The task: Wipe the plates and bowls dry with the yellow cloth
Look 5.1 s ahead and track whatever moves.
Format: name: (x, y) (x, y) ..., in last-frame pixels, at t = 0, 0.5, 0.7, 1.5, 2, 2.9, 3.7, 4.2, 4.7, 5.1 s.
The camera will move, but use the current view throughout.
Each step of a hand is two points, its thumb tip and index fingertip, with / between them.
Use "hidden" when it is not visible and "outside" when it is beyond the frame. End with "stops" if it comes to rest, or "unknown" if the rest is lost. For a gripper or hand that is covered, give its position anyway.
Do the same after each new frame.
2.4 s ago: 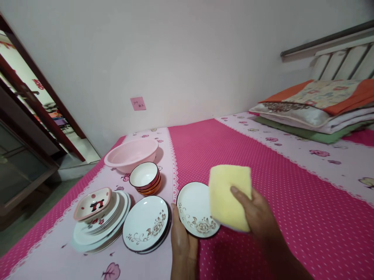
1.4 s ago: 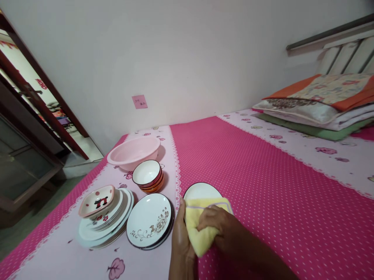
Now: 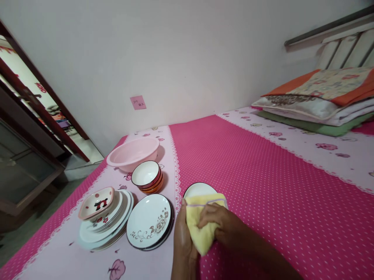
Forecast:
yellow cloth: (203, 219) (239, 192) (252, 180) (218, 200) (219, 202) (217, 205) (205, 216) (215, 213) (205, 220) (223, 207)
white floral plate with dark rim: (202, 202) (199, 209) (203, 211) (213, 224) (210, 224) (198, 212) (186, 204) (199, 231) (185, 208) (206, 218)
left hand: (186, 197)/(197, 193) (182, 198)/(186, 192) (184, 198)/(191, 193) (198, 201)/(204, 200) (197, 205)/(199, 202) (180, 200)/(178, 193) (170, 202)/(166, 196) (185, 202)/(186, 201) (166, 202)/(167, 198) (185, 200)/(180, 217)
right hand: (218, 233)/(199, 231) (243, 191)/(235, 185) (255, 180)/(252, 173) (220, 197)/(217, 184) (215, 199)/(214, 196) (210, 197)/(208, 197) (201, 208)/(195, 206) (208, 210)/(209, 215) (204, 232)/(204, 213) (215, 201)/(211, 207)

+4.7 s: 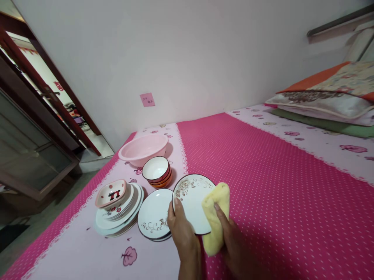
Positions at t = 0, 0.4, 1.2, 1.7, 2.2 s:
yellow cloth: (216, 216) (234, 205) (240, 195) (261, 186) (259, 177)
white floral plate with dark rim: (195, 204) (216, 215) (219, 199) (200, 192) (205, 188)
left hand: (176, 197)/(176, 192) (195, 195)/(190, 212) (205, 196)/(204, 207) (195, 195)/(193, 199) (202, 197)/(202, 197)
right hand: (214, 227)/(214, 209) (226, 198)/(222, 204) (234, 186)/(226, 190) (268, 176)/(255, 174) (270, 164)/(260, 157)

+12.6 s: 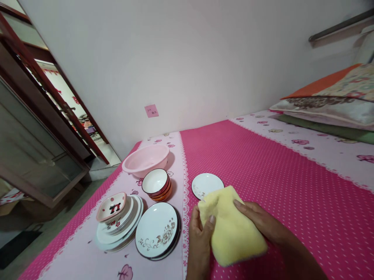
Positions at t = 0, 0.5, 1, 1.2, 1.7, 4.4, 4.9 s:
yellow cloth: (232, 226) (232, 235) (237, 239) (241, 240) (234, 236) (213, 230) (213, 228)
left hand: (214, 215)/(209, 204) (212, 214)/(208, 208) (218, 218)/(215, 211) (221, 220)/(217, 224) (210, 212)/(205, 216) unknown
right hand: (232, 200)/(222, 214) (230, 213)/(217, 212) (232, 213)/(221, 208) (233, 210)/(224, 207) (229, 206)/(220, 210) (216, 224)/(212, 220) (214, 224)/(211, 220)

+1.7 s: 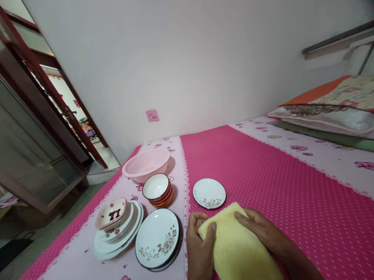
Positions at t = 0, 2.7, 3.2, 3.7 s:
yellow cloth: (238, 245) (216, 238) stops
right hand: (232, 213)/(222, 217) (219, 232)/(215, 228) stops

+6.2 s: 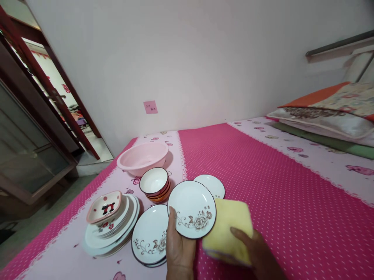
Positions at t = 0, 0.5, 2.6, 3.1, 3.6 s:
yellow cloth: (229, 230) (238, 193) (200, 213) (219, 218) (270, 192)
white floral plate with dark rim: (192, 210) (197, 212) hidden (197, 210) (202, 219)
right hand: (235, 230)/(230, 226) (240, 196)/(239, 197) (205, 230)/(193, 211) (220, 230)/(211, 220) (270, 193)/(265, 184)

